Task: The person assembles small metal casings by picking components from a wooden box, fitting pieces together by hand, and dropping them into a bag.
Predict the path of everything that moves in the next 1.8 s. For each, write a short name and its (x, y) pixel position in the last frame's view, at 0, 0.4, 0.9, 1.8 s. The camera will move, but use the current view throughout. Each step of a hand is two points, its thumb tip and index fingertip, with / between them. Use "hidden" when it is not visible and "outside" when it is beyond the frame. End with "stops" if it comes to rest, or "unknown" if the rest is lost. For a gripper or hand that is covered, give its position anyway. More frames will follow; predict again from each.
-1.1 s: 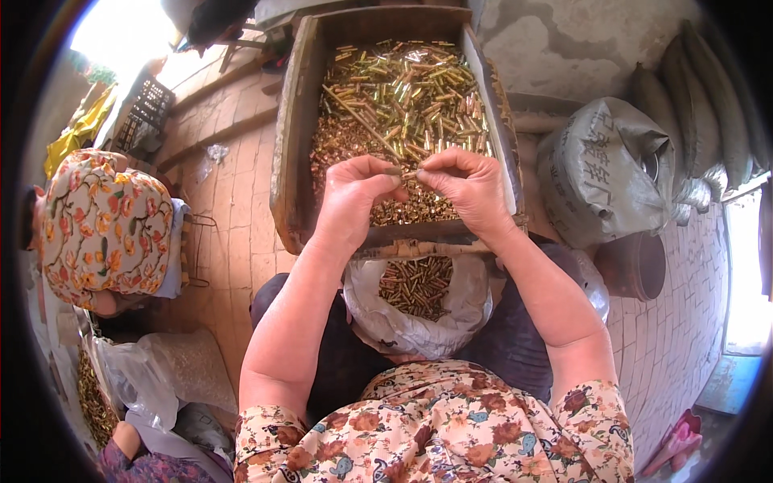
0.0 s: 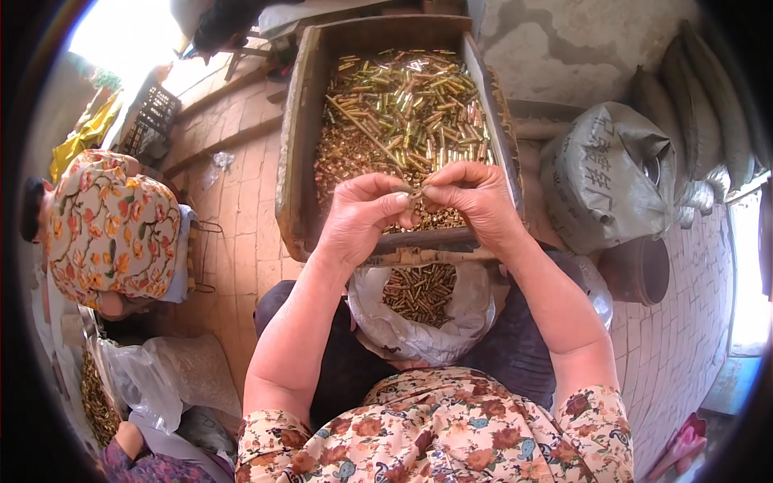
left hand: (402, 198)/(405, 187) (400, 189)/(408, 181) (396, 185)/(406, 180) (397, 181)/(404, 177)

